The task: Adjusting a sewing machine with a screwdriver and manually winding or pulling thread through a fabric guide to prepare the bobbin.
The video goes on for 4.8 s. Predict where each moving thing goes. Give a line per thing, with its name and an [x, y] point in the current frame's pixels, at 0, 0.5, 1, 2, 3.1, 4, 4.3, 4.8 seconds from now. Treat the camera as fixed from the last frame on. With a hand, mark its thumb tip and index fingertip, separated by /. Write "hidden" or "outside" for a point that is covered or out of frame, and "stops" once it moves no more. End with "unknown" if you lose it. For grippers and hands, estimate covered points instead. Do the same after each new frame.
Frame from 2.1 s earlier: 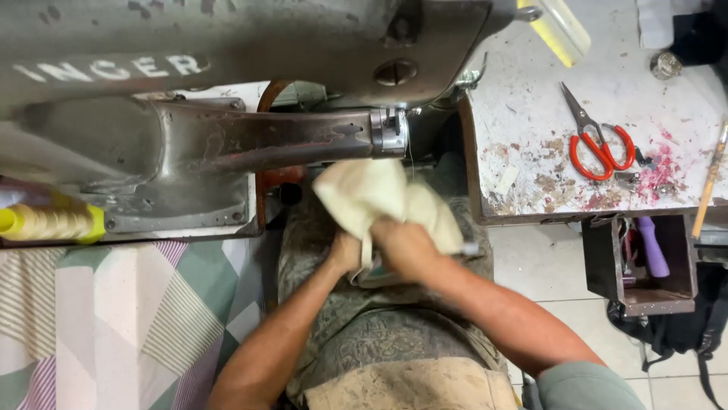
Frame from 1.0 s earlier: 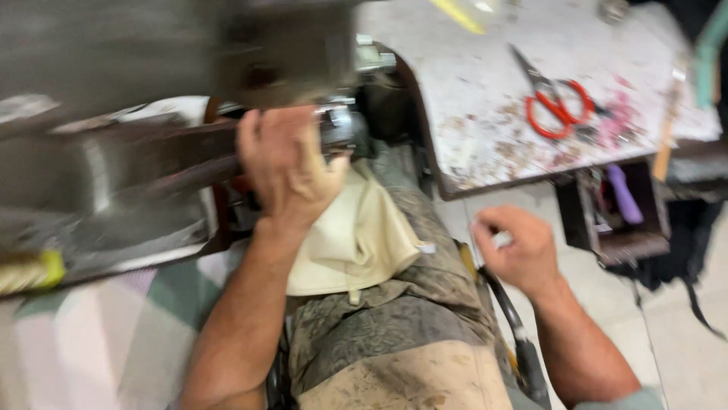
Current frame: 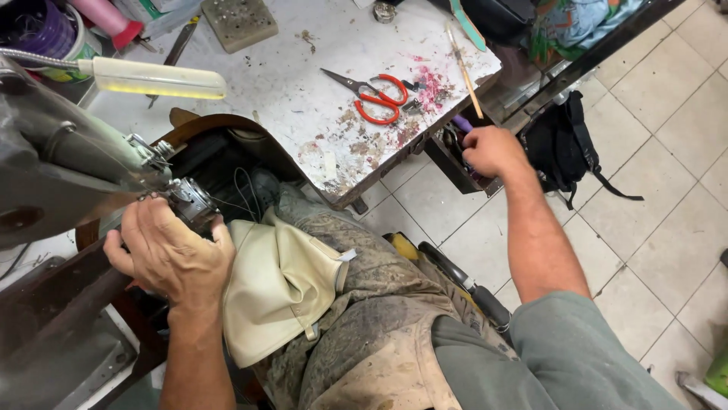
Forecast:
left hand: [201, 219]/[163, 204] [214, 212]/[166, 204] [239, 204]/[178, 201] [196, 229]/[165, 211] [202, 224]/[154, 207] [194, 226]/[166, 204] [194, 232]/[169, 212] [225, 232]/[177, 203]
right hand: [468, 155]/[461, 147] [478, 140]/[473, 135] [499, 159]/[483, 154] [515, 136]/[505, 127] [538, 142]/[540, 138] [419, 146]/[422, 138] [326, 82]/[330, 76] outside

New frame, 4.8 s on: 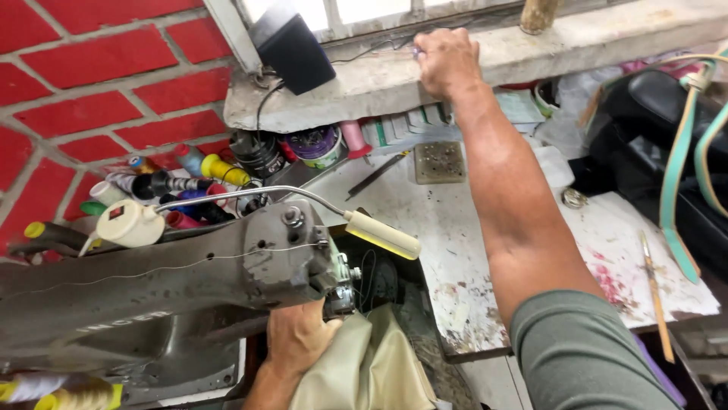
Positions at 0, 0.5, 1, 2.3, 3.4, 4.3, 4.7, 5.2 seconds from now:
small screwdriver with translucent blue handle: [416, 52] [433, 163] [390, 310] [385, 304] [386, 301] [384, 276] stops
left hand: [340, 323]/[323, 284] [334, 319]/[325, 288] [361, 308]/[322, 290] [361, 309]/[326, 286] [359, 316]/[319, 291] [328, 315]/[330, 300] [322, 316]/[327, 300] [296, 344]/[307, 326]
right hand: [420, 50]/[418, 61] [442, 170]/[437, 159] [401, 308]/[393, 302] [392, 299]/[388, 299] [391, 300]/[393, 300] [390, 268]/[386, 275] [391, 265]/[386, 271] [383, 279]/[385, 275]

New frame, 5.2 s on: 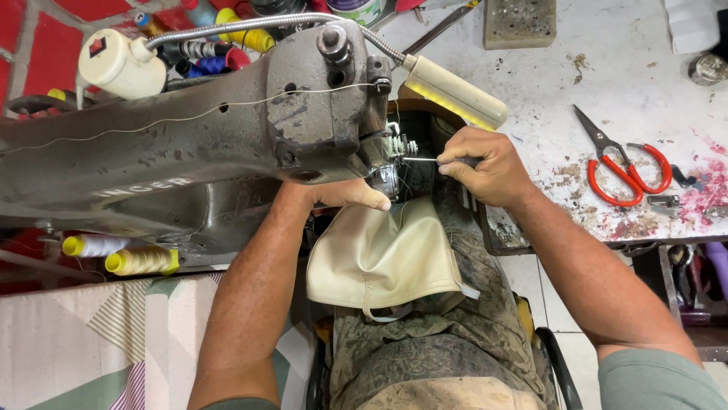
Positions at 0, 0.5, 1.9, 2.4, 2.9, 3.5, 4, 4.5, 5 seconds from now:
small screwdriver with translucent blue handle: [441, 161] [440, 156] [612, 89] stops
round metal cover plate: hidden hidden [396, 180] [400, 179] [547, 137] [552, 140] stops
metal bobbin case: hidden hidden hidden hidden hidden [398, 174] [443, 161] [503, 229] [480, 215]
small dark metal bobbin: hidden hidden hidden hidden hidden hidden [444, 160] [504, 228] [480, 214]
left hand: [335, 230]/[344, 213] [372, 206]/[385, 189] [411, 208]/[404, 174] [405, 207]/[393, 191] [377, 202]/[390, 179] [395, 209]/[387, 179] [387, 207]/[386, 158] [476, 273]/[470, 225] [476, 223]/[473, 196]
right hand: [435, 167]/[438, 162] [432, 163]/[441, 156] [405, 200]/[406, 166] [408, 175]/[411, 169] [545, 128]/[557, 125] [398, 180]/[410, 168] [449, 166]/[451, 152] [514, 231]/[521, 216] [500, 210]/[489, 228]

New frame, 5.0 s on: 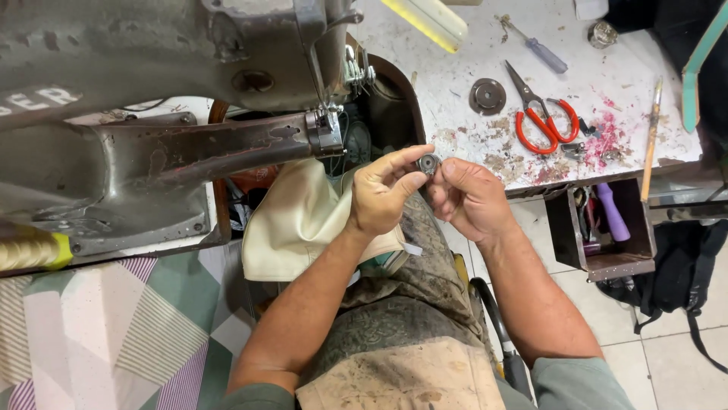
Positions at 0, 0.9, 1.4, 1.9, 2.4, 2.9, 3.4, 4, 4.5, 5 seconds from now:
metal bobbin case: [429, 165] [435, 164] [529, 82] [536, 70] stops
small dark metal bobbin: [428, 165] [431, 164] [381, 183] [336, 200] [321, 221] [297, 233] [274, 246] [273, 250] hidden hidden
cream sewing thread: [346, 137] [346, 137] [345, 128] [344, 119] [343, 109] [349, 97] hidden hidden [324, 158] [332, 159]
left hand: [426, 172]/[422, 146] [434, 168]/[432, 150] [392, 172]/[399, 166] [341, 201]/[338, 194] [324, 220]/[323, 214] [304, 225]/[318, 227] [287, 243]/[278, 251] [287, 244]/[280, 252] [316, 234]/[327, 211] [330, 218]/[332, 183]
right hand: [445, 162]/[436, 180] [446, 166]/[442, 180] [541, 91]/[532, 113] [536, 106]/[545, 99] [342, 119]/[337, 100] [345, 44]/[326, 45] [328, 33]/[303, 25] [356, 38]/[353, 21] [340, 170]/[363, 98] [343, 169]/[368, 90]

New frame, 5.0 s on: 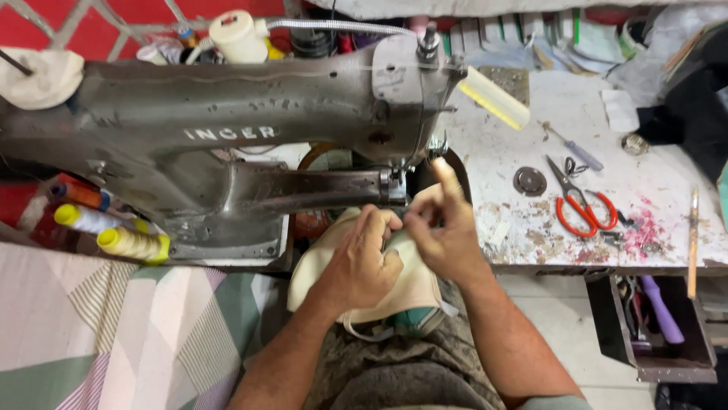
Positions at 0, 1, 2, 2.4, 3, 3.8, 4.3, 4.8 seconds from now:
cream leather bag: [364, 279] [364, 279] [364, 279] [364, 279] [364, 279] [357, 268] [362, 321] [380, 338]
cream sewing thread: [403, 205] [405, 175] [409, 196] [408, 173] [410, 181] hidden hidden hidden
left hand: [389, 255]/[396, 226] [345, 152]/[335, 152] [338, 181]/[333, 159] [365, 226]/[379, 214] [383, 247]/[387, 241] [359, 262]/[361, 261] [379, 340]/[383, 332] [392, 364]/[396, 361]
right hand: [406, 217]/[437, 159] [402, 190]/[406, 171] [415, 216]/[436, 155] [409, 186]/[412, 168] [434, 184]/[435, 191] [377, 281]/[375, 247] [392, 352]/[392, 330] [402, 384]/[402, 366]

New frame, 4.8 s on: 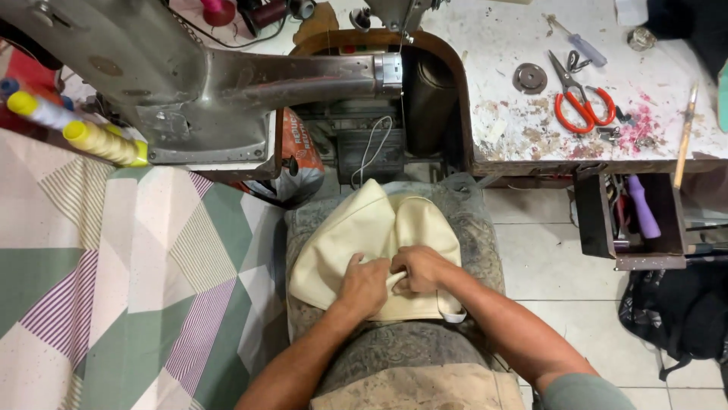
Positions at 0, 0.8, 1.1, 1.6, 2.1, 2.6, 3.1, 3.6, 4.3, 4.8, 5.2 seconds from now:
cream sewing thread: hidden [403, 53] [413, 68] [406, 131] [404, 50] [408, 115] [400, 50] [406, 87] [402, 51] [401, 88] [405, 106]
left hand: [386, 273]/[389, 271] [376, 255]/[381, 261] [416, 132]/[391, 145] [392, 218]/[368, 233] [395, 253]/[365, 265] [381, 249]/[356, 257] [384, 252]/[360, 260] [388, 260]/[361, 266] [381, 263]/[356, 271] [381, 264]/[354, 268] [372, 245]/[355, 244]
right hand: [395, 292]/[395, 277] [398, 62]/[398, 63] [424, 86]/[426, 96] [402, 189]/[406, 195] [405, 58]/[402, 63] [412, 153]/[415, 157] [399, 60]/[399, 56] [413, 108]/[411, 120] [405, 60]/[402, 66] [414, 124]/[404, 127] [367, 197]/[356, 183]

